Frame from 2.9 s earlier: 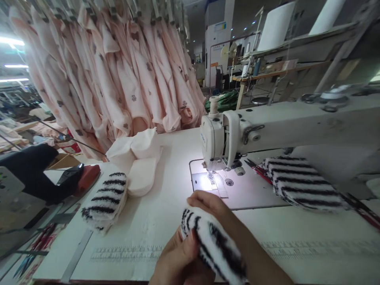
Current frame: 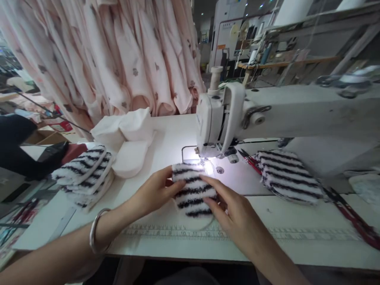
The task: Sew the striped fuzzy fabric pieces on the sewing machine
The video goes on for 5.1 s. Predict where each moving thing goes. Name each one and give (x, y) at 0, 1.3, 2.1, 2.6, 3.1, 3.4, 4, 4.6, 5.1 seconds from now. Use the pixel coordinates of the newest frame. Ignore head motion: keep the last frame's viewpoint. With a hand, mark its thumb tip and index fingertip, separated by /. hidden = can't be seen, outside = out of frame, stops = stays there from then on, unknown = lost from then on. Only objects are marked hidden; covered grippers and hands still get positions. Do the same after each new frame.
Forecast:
striped fuzzy fabric piece: (194, 190) (190, 207) (196, 197) (191, 205) (199, 198) (197, 187) (194, 185) (196, 184) (194, 170)
left hand: (188, 182)/(189, 175) (188, 178)/(182, 180) (186, 180)/(180, 181) (188, 181)/(184, 182) (194, 196)/(208, 183) (192, 184)/(203, 173) (186, 186)/(190, 184) (192, 196)/(199, 194) (192, 183)/(201, 182)
right hand: (208, 196)/(201, 176) (211, 216)/(195, 191) (206, 212)/(192, 194) (209, 214)/(196, 194) (218, 203)/(202, 187) (215, 189)/(202, 176) (224, 194)/(206, 183) (222, 222)/(203, 201) (214, 205)/(198, 187)

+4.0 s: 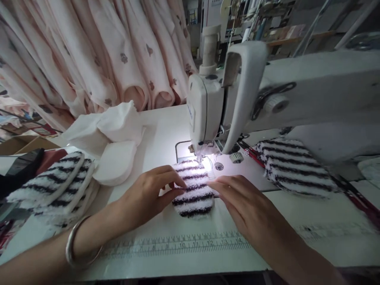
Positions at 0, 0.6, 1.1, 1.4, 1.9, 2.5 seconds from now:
striped fuzzy fabric piece: (192, 188) (195, 188) (191, 171) (186, 163) (187, 170) (190, 169)
left hand: (183, 190)/(187, 187) (191, 203)/(199, 199) (189, 186)/(200, 183) (187, 176)/(198, 171) (191, 175)/(196, 168) (189, 175)/(194, 172)
right hand: (227, 195)/(206, 184) (228, 231)/(204, 206) (217, 210)/(197, 188) (221, 196)/(198, 177) (223, 191)/(198, 175) (229, 184)/(200, 174)

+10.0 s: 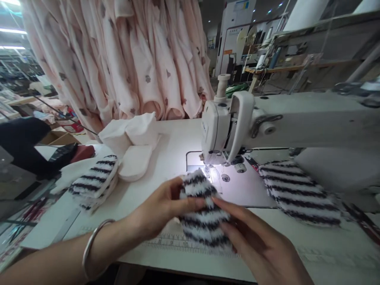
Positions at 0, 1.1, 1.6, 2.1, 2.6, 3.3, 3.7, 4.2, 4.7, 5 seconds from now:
striped fuzzy fabric piece: (203, 211) (189, 211) (190, 215) (198, 212) (206, 207) (205, 197) (201, 195) (202, 189) (198, 172) (196, 170)
left hand: (206, 199)/(204, 191) (188, 185)/(180, 181) (191, 185)/(186, 185) (192, 185)/(195, 182) (197, 199)/(208, 187) (196, 188)/(207, 180) (193, 200)/(194, 202) (199, 206)/(211, 207) (194, 188)/(207, 184) (197, 180)/(205, 180)
right hand: (225, 217)/(215, 200) (205, 218)/(195, 204) (211, 223)/(201, 204) (222, 214)/(208, 200) (227, 210)/(209, 194) (229, 198)/(207, 182) (224, 195)/(211, 197) (225, 239)/(208, 217) (225, 206)/(205, 189) (233, 194)/(207, 182)

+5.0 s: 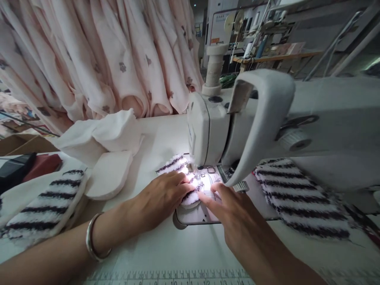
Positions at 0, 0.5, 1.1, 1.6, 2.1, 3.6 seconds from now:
striped fuzzy fabric piece: (183, 180) (182, 182) (181, 190) (188, 200) (192, 194) (183, 175)
left hand: (185, 193)/(194, 192) (184, 187)/(195, 187) (178, 194)/(191, 194) (186, 206)/(198, 198) (195, 217)/(198, 207) (187, 209)/(199, 198)
right hand: (228, 209)/(197, 194) (215, 228)/(194, 200) (224, 215)/(195, 196) (229, 212)/(199, 197) (257, 239)/(219, 206) (225, 211)/(203, 194)

